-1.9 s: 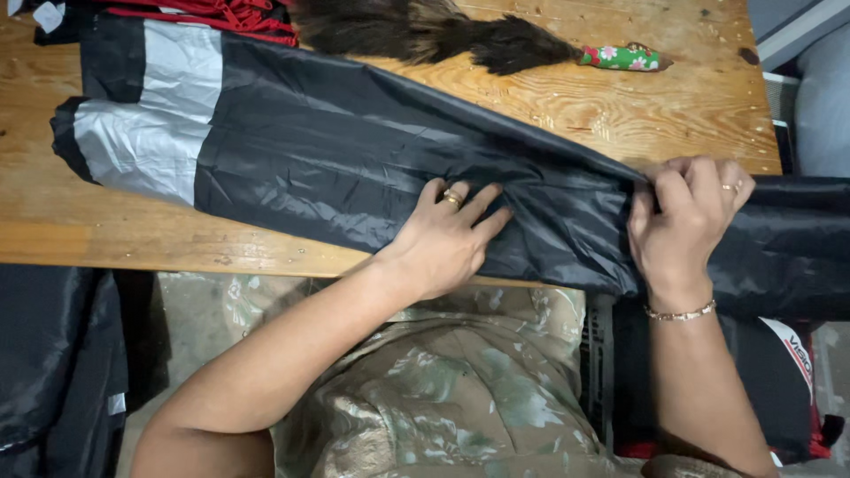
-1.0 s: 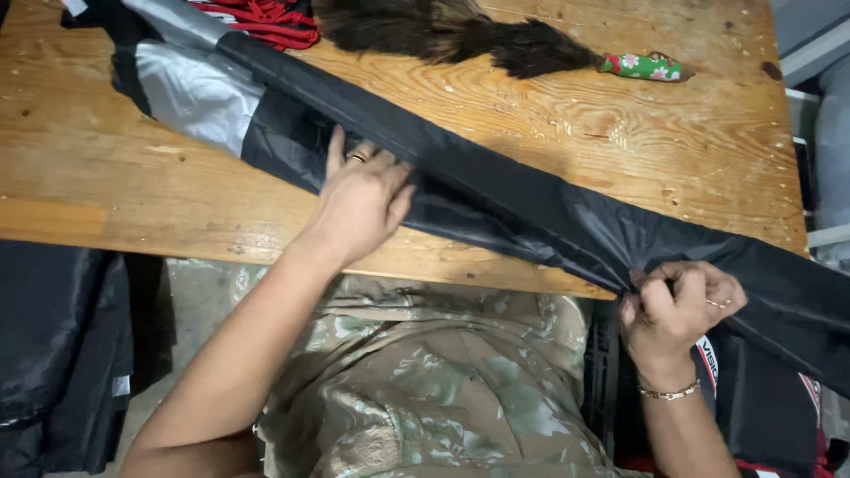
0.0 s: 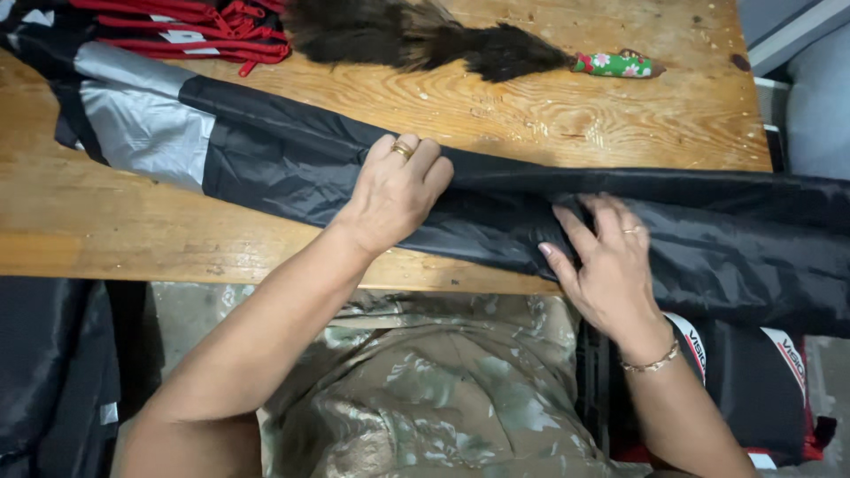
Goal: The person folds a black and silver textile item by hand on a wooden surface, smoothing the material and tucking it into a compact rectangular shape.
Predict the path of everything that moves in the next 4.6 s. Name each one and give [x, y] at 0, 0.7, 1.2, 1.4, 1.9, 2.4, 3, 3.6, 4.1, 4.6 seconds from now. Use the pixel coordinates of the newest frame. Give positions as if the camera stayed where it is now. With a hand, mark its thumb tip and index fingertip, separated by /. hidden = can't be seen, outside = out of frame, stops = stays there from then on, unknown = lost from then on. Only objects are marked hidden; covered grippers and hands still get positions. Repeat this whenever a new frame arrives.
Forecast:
black and silver fabric cover with red stripe: [511, 215] [495, 215] [481, 216] [480, 213] [481, 214] [485, 211] [487, 215] [488, 202] [490, 187] [479, 194]
left hand: [451, 164]/[431, 180] [437, 176]/[418, 189] [417, 174]/[400, 187] [394, 167]/[389, 173] [458, 256]/[455, 247] [479, 245]/[476, 208] [398, 205]/[379, 183] [421, 132]/[408, 134] [427, 109]/[419, 101] [420, 112]/[426, 95]
right hand: [548, 247]/[557, 211] [550, 229]/[562, 203] [551, 204]/[580, 140] [570, 219]/[577, 196] [575, 217]/[579, 205] [560, 227]/[573, 234] [561, 234]/[570, 257] [546, 243]/[550, 225] [462, 217]/[473, 161] [455, 247]/[463, 191]

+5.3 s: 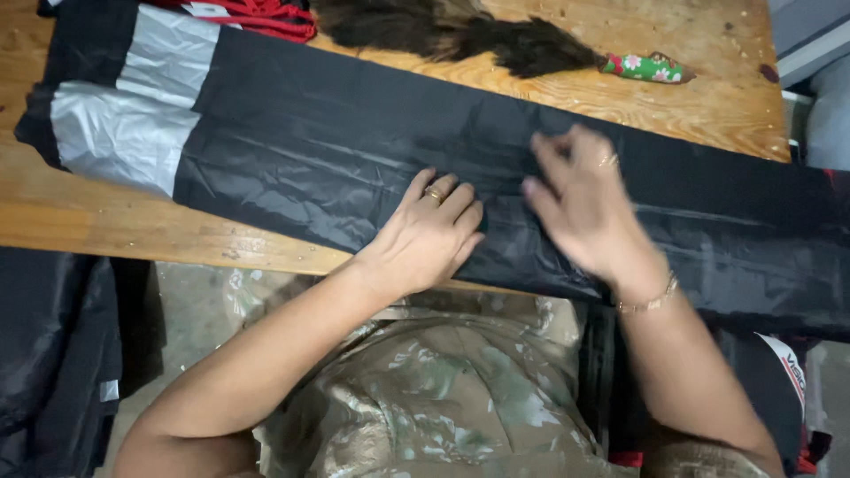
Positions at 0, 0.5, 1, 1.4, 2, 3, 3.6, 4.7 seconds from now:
black and silver fabric cover with red stripe: [489, 189] [495, 186] [487, 223] [491, 217] [492, 214] [448, 193] [413, 187] [406, 180]
left hand: [482, 237]/[479, 208] [489, 247]/[484, 209] [487, 244]/[475, 219] [440, 226]/[429, 202] [391, 179]/[369, 187] [362, 188]/[362, 180] [534, 184]/[474, 165] [475, 193]/[522, 147]
right hand: [528, 185]/[534, 141] [551, 144]/[564, 109] [518, 268]/[528, 289] [516, 257]/[521, 265] [527, 261]/[529, 266] [599, 242]/[593, 197] [636, 183]/[630, 152] [504, 218]/[530, 175]

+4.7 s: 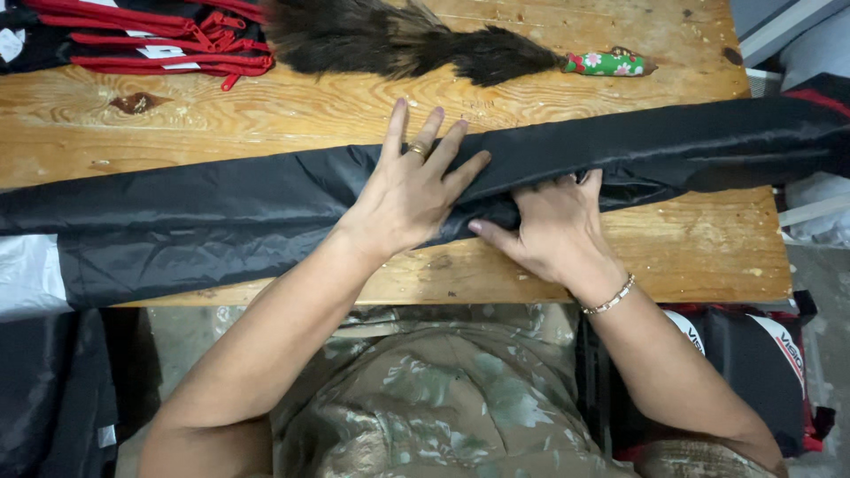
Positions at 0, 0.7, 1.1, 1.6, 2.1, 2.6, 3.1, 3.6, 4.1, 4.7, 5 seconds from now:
black and silver fabric cover with red stripe: [379, 199] [378, 196] [387, 199] [365, 216] [367, 215] [369, 216] [366, 217] [370, 220] [310, 230] [311, 222] [319, 222]
left hand: [449, 206]/[489, 157] [452, 165]/[468, 136] [462, 192]/[461, 188] [478, 148]/[444, 152] [500, 237]/[499, 155] [493, 246]/[518, 189] [486, 250]/[531, 194] [485, 266]/[516, 179] [488, 262]/[476, 171] [526, 240]/[503, 149] [531, 251]/[509, 153]
right hand: [480, 228]/[502, 183] [493, 215]/[508, 181] [511, 206]/[534, 203] [445, 250]/[464, 205] [533, 217]/[553, 219] [543, 239]/[562, 232] [545, 243]/[567, 202] [557, 215]/[580, 162] [538, 211]/[539, 154] [562, 168]/[592, 160] [565, 160]/[604, 117]

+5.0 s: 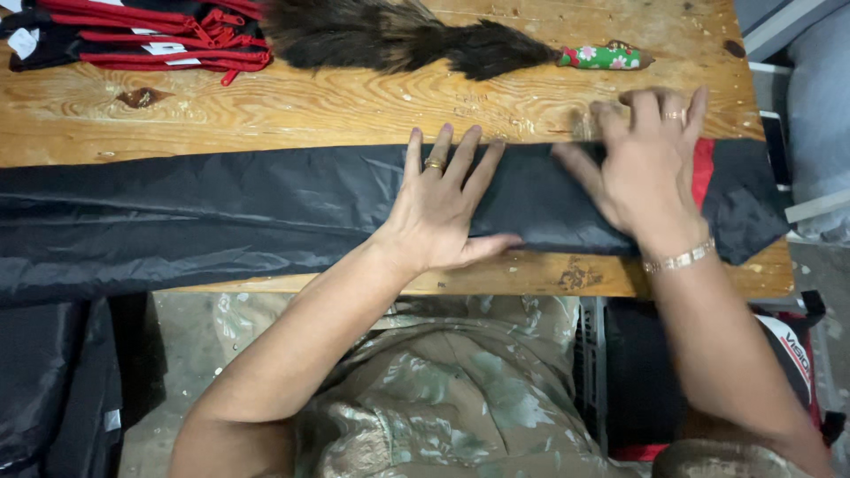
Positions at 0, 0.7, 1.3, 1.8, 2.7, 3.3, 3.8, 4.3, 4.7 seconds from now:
black and silver fabric cover with red stripe: [312, 210] [321, 206] [336, 205] [319, 193] [300, 200] [287, 215] [281, 215] [264, 207] [270, 207]
left hand: [520, 241]/[499, 143] [517, 245]/[482, 143] [496, 238]/[499, 162] [474, 239]/[472, 156] [454, 245]/[426, 167] [531, 261]/[506, 140] [510, 185]/[518, 148] [499, 180]/[527, 134] [501, 184]/[527, 138]
right hand: [556, 150]/[597, 107] [549, 232]/[521, 203] [597, 218]/[565, 183] [581, 214]/[555, 186] [579, 168]/[605, 129] [583, 232]/[583, 192] [579, 228]/[577, 194] [564, 218]/[564, 213] [579, 218]/[570, 189]

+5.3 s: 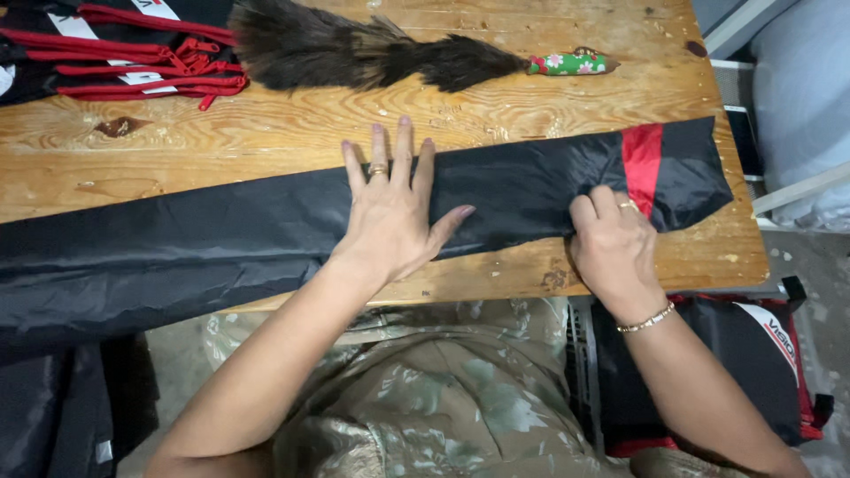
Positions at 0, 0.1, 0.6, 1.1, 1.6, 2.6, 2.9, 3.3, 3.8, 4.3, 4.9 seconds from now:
black and silver fabric cover with red stripe: [266, 236] [270, 235] [275, 236] [274, 236] [277, 236] [283, 235] [319, 226] [311, 224] [317, 225] [330, 226] [337, 200]
left hand: [472, 215]/[427, 145] [478, 242]/[436, 149] [450, 262]/[438, 184] [444, 263]/[432, 193] [439, 250]/[439, 200] [426, 232]/[393, 171] [339, 207]/[284, 156] [422, 260]/[393, 176] [324, 245]/[325, 186] [360, 274]/[337, 232] [356, 240]/[355, 229]
right hand: [582, 223]/[583, 220] [587, 230]/[584, 221] [586, 231]/[582, 212] [410, 260]/[426, 189] [535, 173]/[588, 114] [440, 224]/[439, 161] [470, 229]/[477, 168] [454, 260]/[443, 209] [479, 247]/[457, 221] [483, 245]/[471, 215] [472, 234]/[455, 204]

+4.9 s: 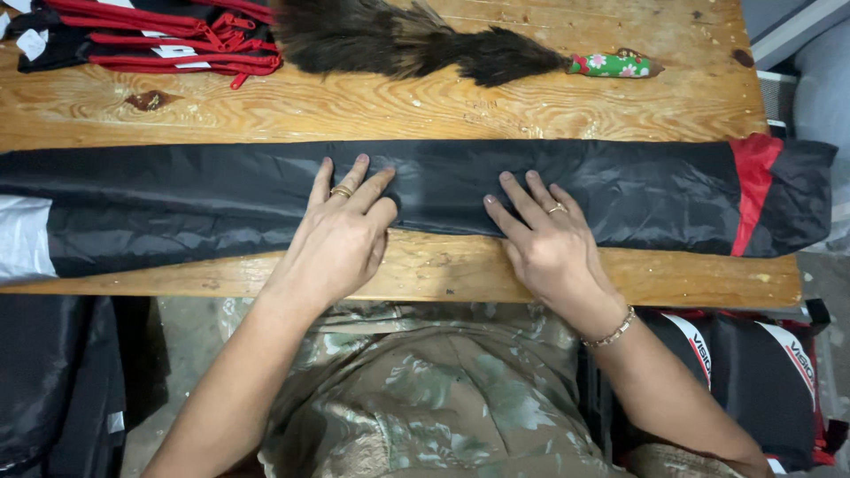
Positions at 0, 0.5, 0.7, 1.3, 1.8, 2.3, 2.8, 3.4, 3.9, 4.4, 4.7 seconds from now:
black and silver fabric cover with red stripe: [367, 191] [368, 193] [368, 191] [361, 203] [364, 213] [369, 202] [379, 191] [372, 188] [369, 189] [347, 199] [348, 202]
left hand: [384, 233]/[383, 221] [422, 256]/[405, 150] [384, 242]/[395, 162] [378, 140]/[347, 96] [429, 252]/[389, 142] [378, 255]/[406, 167] [324, 215]/[339, 160] [458, 175]/[434, 122] [455, 191]/[437, 130] [490, 180]/[481, 130] [512, 237]/[489, 137]
right hand: [501, 235]/[486, 203] [506, 239]/[486, 207] [501, 233]/[486, 202] [512, 240]/[486, 212] [510, 238]/[494, 207] [502, 243]/[499, 196] [504, 243]/[499, 203] [470, 206]/[481, 159] [554, 161]/[571, 111] [520, 258]/[538, 150] [590, 246]/[571, 169]

